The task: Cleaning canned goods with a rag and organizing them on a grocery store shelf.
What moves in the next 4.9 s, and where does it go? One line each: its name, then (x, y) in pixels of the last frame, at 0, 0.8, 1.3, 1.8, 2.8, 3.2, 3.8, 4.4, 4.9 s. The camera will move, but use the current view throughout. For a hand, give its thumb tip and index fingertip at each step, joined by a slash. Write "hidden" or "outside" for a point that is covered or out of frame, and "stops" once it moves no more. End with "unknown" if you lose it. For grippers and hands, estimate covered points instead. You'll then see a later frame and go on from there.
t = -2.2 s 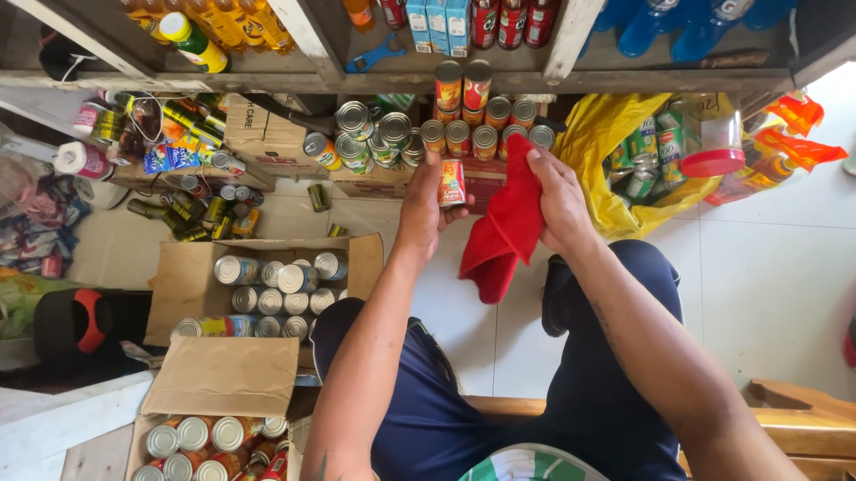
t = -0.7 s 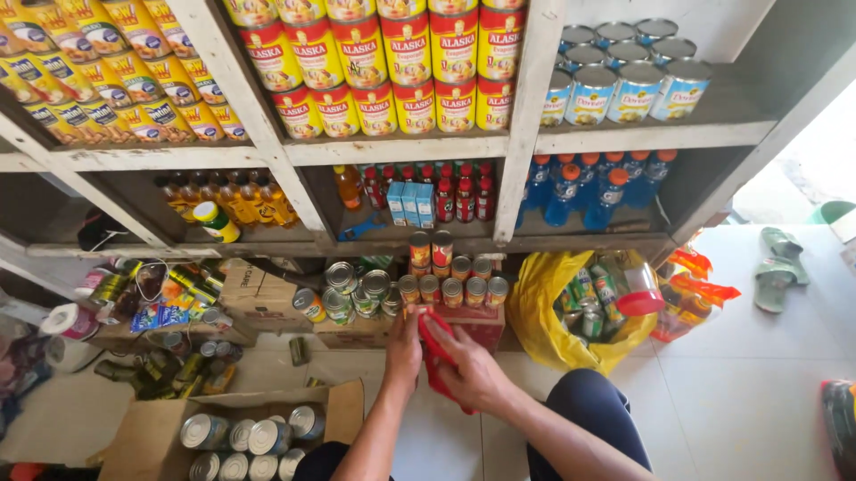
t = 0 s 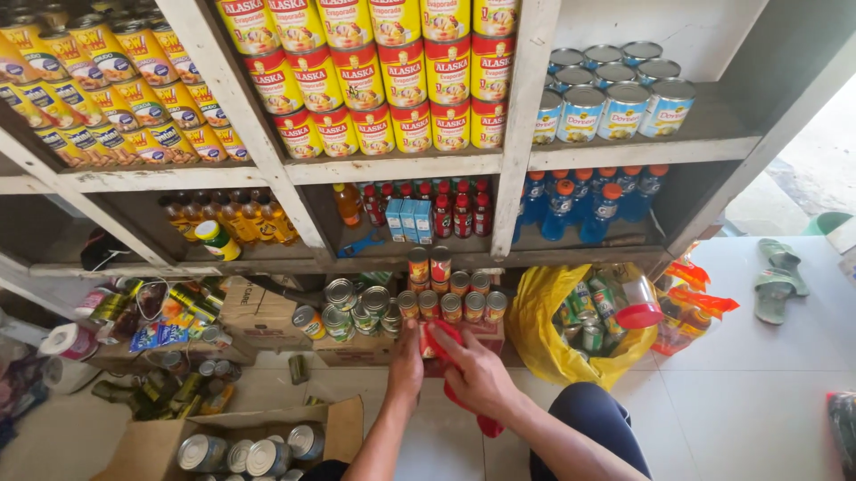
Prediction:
red rag: (456, 374) (445, 360) (455, 368) (455, 363) (451, 361) (451, 360) (441, 359) stops
left hand: (409, 326)/(419, 315) (407, 328)/(431, 329) (410, 328)/(426, 319) (410, 323)/(430, 323) (408, 324)/(428, 319) (409, 324)/(430, 321) (407, 323)/(424, 318) (410, 322)/(423, 310) (410, 327)/(420, 319)

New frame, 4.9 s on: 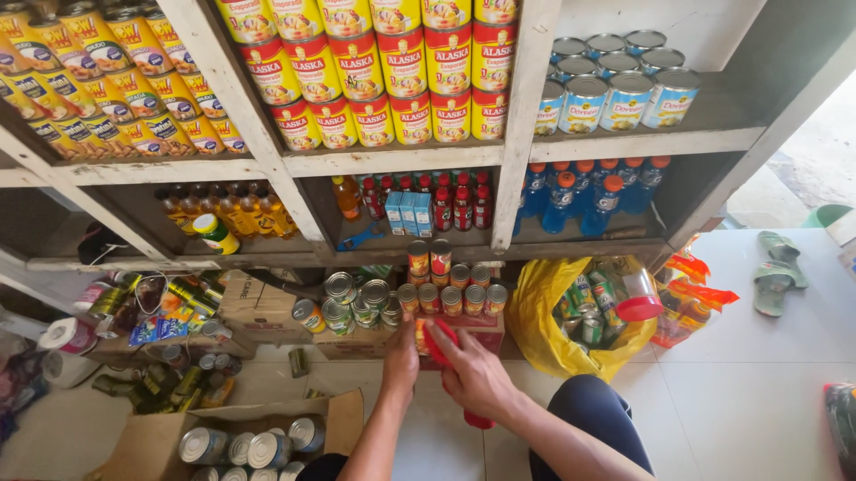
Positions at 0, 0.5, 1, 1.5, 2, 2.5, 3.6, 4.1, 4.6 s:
left hand: (408, 320)/(418, 313) (401, 315)/(424, 321) (411, 316)/(433, 314) (411, 317)/(427, 309) (421, 318)/(433, 324) (418, 319)/(431, 323) (430, 325)/(433, 323) (427, 325)/(436, 327) (427, 328)/(432, 319)

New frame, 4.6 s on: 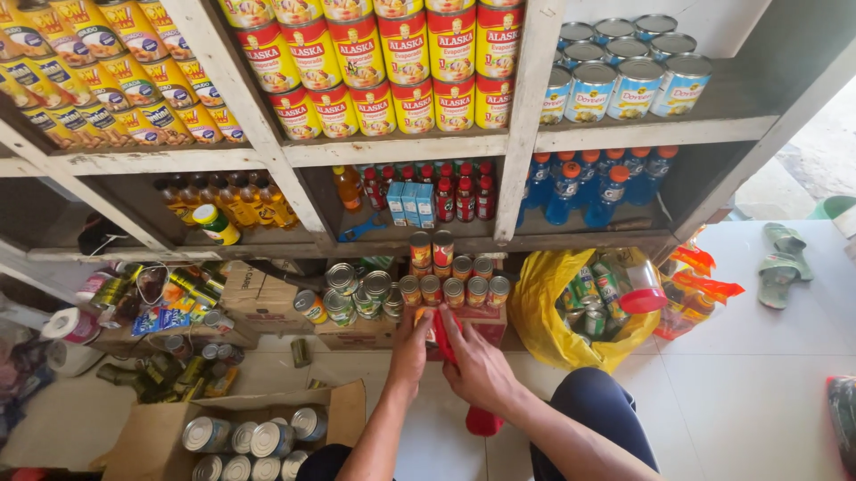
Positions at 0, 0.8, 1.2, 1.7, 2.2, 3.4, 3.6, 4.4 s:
red rag: (448, 353) (471, 399) (478, 402) (469, 352) (461, 375) (465, 379) (456, 374) (458, 371)
right hand: (450, 365)/(448, 305) (456, 360)/(455, 299) (458, 354)/(460, 295) (465, 347)/(476, 287) (449, 347)/(448, 306) (455, 341)/(453, 300) (452, 355)/(443, 314) (455, 353)/(448, 308)

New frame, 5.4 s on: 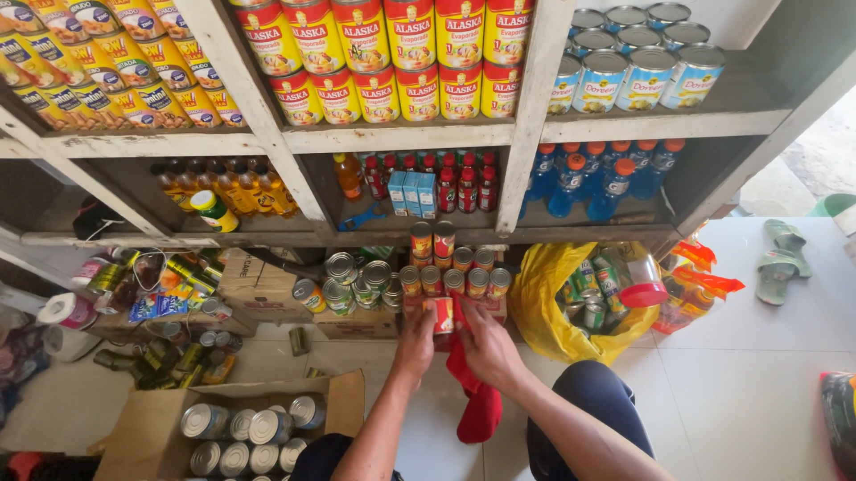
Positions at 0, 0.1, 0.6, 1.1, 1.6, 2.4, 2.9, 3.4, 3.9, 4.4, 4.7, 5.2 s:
small red-orange labeled can: (440, 315) (441, 315) (433, 313) (433, 313) (440, 316) (426, 327) (425, 327) (418, 328) (426, 318) (433, 298) (409, 289) (409, 302)
red rag: (472, 383) (472, 381) (464, 374) (465, 377) (472, 380) (465, 378) (463, 371) (458, 370) (462, 362) (493, 388) (500, 402) (455, 362)
left hand: (434, 300)/(435, 293) (436, 299)/(436, 293) (429, 296)/(426, 289) (430, 295)/(431, 294) (440, 300)/(440, 309) (438, 334)/(441, 318) (433, 330)/(437, 317) (423, 336)/(429, 314) (428, 327)/(429, 304) (444, 311)/(432, 286) (435, 296)/(420, 286) (393, 283)/(405, 303)
right hand: (457, 326)/(457, 301) (456, 324)/(456, 299) (450, 334)/(448, 306) (450, 335)/(449, 308) (457, 327)/(457, 301) (449, 347)/(431, 318) (447, 345)/(429, 319) (446, 353)/(426, 329) (447, 346)/(428, 318) (475, 357)/(464, 340) (485, 367)/(478, 347) (445, 356)/(436, 323)

